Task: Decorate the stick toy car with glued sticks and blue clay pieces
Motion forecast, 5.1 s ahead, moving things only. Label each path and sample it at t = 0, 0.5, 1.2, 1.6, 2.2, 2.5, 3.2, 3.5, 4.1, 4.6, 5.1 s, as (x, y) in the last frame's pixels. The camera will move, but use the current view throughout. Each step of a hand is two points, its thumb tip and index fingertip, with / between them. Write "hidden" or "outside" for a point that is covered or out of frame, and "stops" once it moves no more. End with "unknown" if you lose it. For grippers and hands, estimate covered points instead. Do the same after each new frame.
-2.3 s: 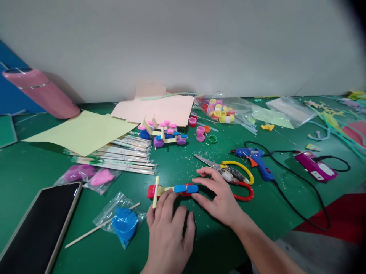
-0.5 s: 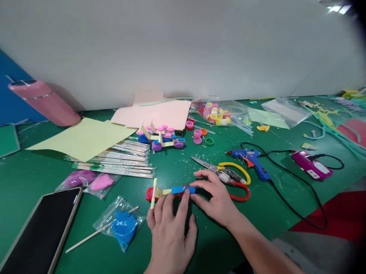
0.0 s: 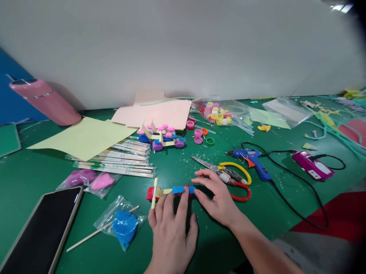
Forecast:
left hand: (186, 214)/(187, 191) (185, 213)/(187, 191) (186, 214)/(189, 192) (186, 214)/(191, 195) (185, 216)/(192, 196) (185, 215)/(192, 196) (185, 216)/(185, 195) (186, 216)/(185, 200) (186, 215)/(185, 199) (185, 217)/(188, 195) (186, 216)/(188, 194)
right hand: (198, 191)/(192, 181) (198, 192)/(191, 180) (198, 190)/(191, 179) (198, 191)/(187, 186) (199, 191)/(187, 185) (203, 185)/(192, 181) (193, 196)/(189, 182) (190, 196)/(185, 186) (189, 196)/(185, 181) (196, 196)/(188, 185) (198, 196)/(188, 190)

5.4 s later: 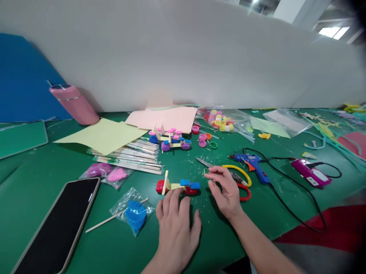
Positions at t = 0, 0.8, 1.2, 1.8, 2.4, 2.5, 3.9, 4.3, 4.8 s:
clear bag of blue clay: (134, 212) (134, 212) (134, 212) (134, 212) (134, 212) (134, 212) (134, 212) (136, 213) (133, 222)
left hand: (193, 209)/(193, 202) (203, 222)/(203, 235) (203, 223)/(202, 239) (194, 222)/(200, 231) (196, 227)/(205, 230) (198, 231)/(206, 236) (123, 238)/(125, 222) (143, 230)/(140, 218) (128, 247)/(132, 237)
right hand: (211, 183)/(205, 177) (217, 178)/(214, 170) (218, 178)/(217, 168) (217, 183)/(216, 171) (218, 182)/(217, 170) (216, 182)/(215, 170) (192, 194)/(191, 168) (191, 191)/(191, 164) (202, 197)/(196, 191)

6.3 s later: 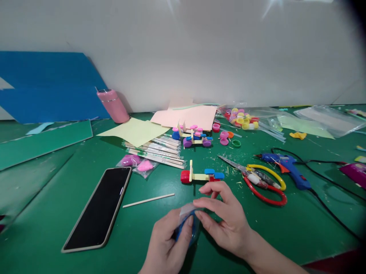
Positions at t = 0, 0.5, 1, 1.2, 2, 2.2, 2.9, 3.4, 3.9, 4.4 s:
clear bag of blue clay: (188, 223) (192, 230) (195, 228) (198, 226) (196, 228) (197, 230) (201, 235) (205, 240) (204, 244) (203, 244)
left hand: (193, 222)/(202, 210) (194, 221)/(204, 210) (192, 231)/(202, 213) (198, 228)/(198, 243) (188, 220)/(189, 239) (196, 223)/(198, 238) (182, 241)/(196, 206) (183, 249)/(201, 212) (183, 253)/(207, 204) (180, 249)/(202, 201)
right hand: (203, 213)/(194, 205) (205, 210)/(198, 212) (207, 218)/(202, 218) (208, 228)/(203, 228) (207, 228)/(204, 229) (204, 225)/(195, 220) (208, 245)/(198, 232) (204, 238)/(200, 237) (202, 239)/(200, 244) (201, 245)/(197, 246)

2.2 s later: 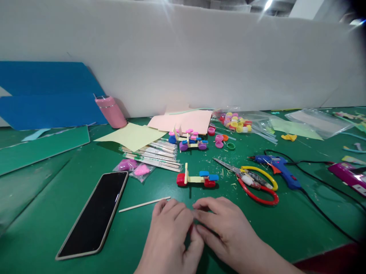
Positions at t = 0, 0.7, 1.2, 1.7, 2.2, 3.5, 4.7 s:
clear bag of blue clay: (191, 230) (195, 236) (199, 241) (199, 245) (197, 245) (188, 231) (191, 244)
left hand: (190, 224)/(192, 238) (177, 243)/(192, 208) (178, 251)/(196, 215) (178, 256)/(202, 206) (176, 252)/(197, 203) (203, 248)/(204, 232) (201, 212)/(198, 234)
right hand: (198, 225)/(190, 222) (200, 244)/(192, 233) (197, 238)/(194, 238) (196, 239)/(194, 245) (195, 246)/(192, 247) (203, 236)/(188, 221) (201, 253)/(189, 242)

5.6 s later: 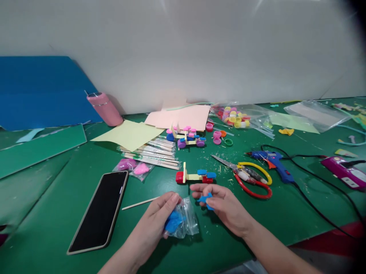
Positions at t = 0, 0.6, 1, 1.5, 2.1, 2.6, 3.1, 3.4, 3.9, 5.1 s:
flat oval blue clay piece: (211, 175) (211, 175) (211, 175) (211, 175) (211, 175) (211, 175) (211, 175) (211, 175) (211, 175) (197, 161)
clear bag of blue clay: (179, 220) (150, 198) stops
small lump of blue clay: (206, 200) (208, 202) (198, 202) (191, 220) hidden hidden hidden (206, 218) (186, 205) hidden
left hand: (181, 194)/(182, 210) (149, 190)/(148, 194) (184, 202)/(191, 196) (194, 208)/(197, 196) unknown
right hand: (204, 201)/(205, 200) (210, 200)/(209, 204) (204, 199)/(198, 211) (204, 224)/(201, 212) (166, 253)/(165, 228) (178, 263)/(182, 197) (184, 236)/(190, 180) (207, 191)/(205, 167) (213, 190)/(212, 166) (204, 167)/(196, 151)

